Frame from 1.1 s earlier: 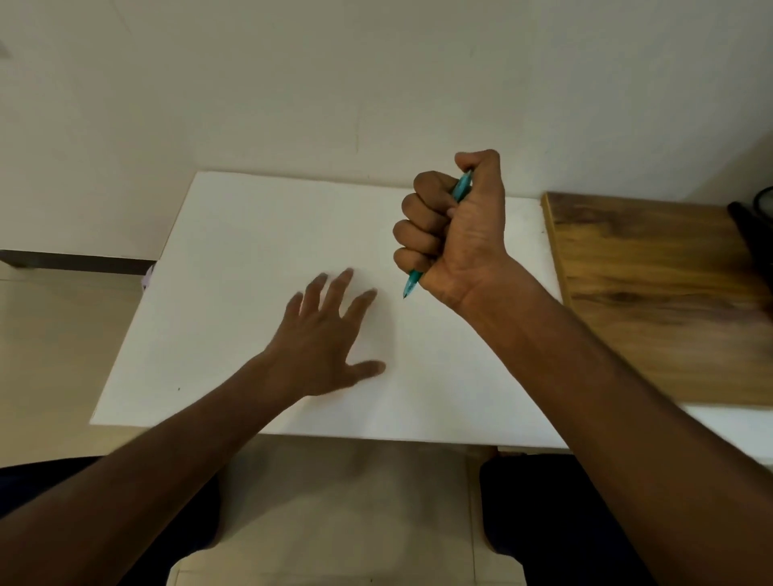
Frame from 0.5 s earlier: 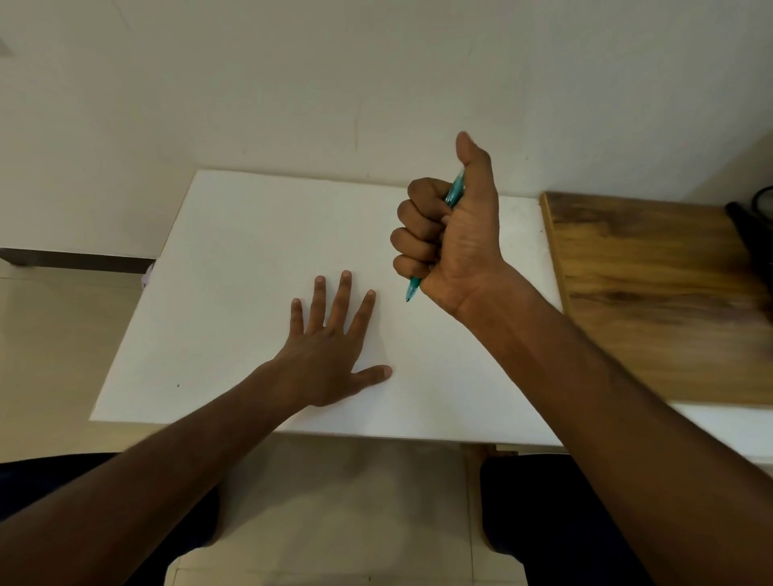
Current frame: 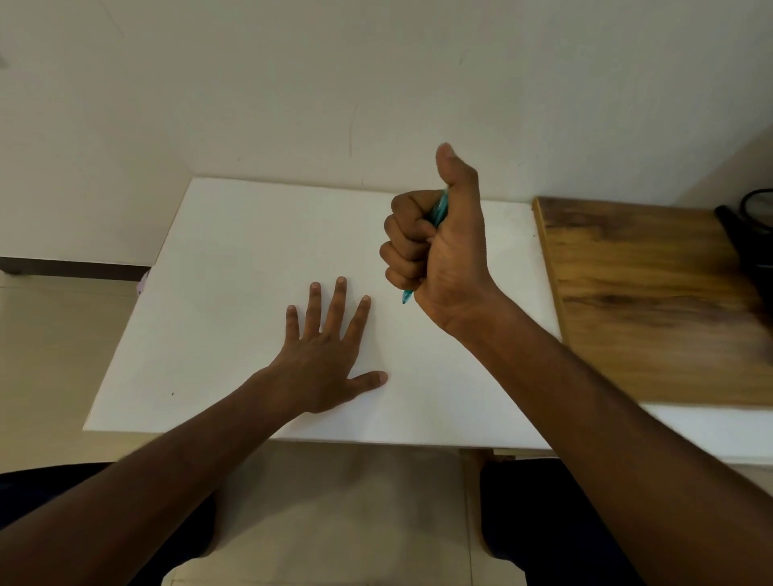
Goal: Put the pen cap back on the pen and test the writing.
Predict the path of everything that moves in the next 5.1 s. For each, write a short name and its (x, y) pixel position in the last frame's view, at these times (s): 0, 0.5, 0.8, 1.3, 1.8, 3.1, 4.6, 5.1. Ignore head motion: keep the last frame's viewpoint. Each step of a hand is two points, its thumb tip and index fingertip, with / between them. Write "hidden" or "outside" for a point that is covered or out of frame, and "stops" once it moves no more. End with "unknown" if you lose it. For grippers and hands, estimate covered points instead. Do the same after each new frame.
teal pen: (426, 245) (429, 252) (432, 251) (432, 253) (434, 252) (447, 246) (459, 236) (457, 231)
left hand: (386, 379)/(364, 296) (387, 379)/(365, 296) (387, 379)/(365, 296) (387, 379)/(365, 296) (387, 379)/(365, 296) (386, 360)/(370, 297) (310, 284)/(408, 292) (310, 285)/(408, 290)
right hand: (431, 170)/(438, 237) (438, 178)/(445, 239) (443, 178)/(445, 237) (444, 182)/(445, 237) (448, 182)/(449, 235) (471, 175)/(462, 231) (502, 182)/(473, 222) (508, 172)/(463, 210)

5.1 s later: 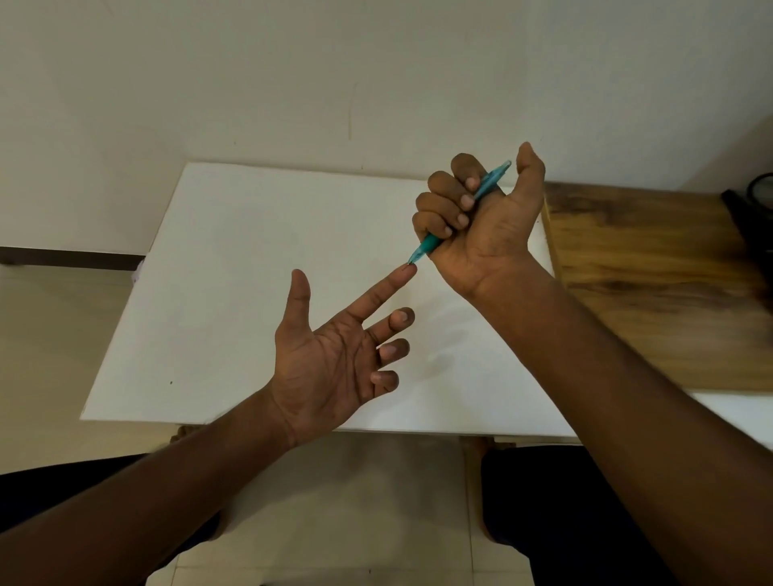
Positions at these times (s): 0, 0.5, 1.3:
teal pen: (460, 213) (416, 262) (396, 274)
left hand: (309, 269)/(410, 275) (351, 280)/(350, 284) (357, 325)/(340, 266)
right hand: (514, 151)/(467, 190) (400, 225)/(404, 243) (396, 236)/(418, 246)

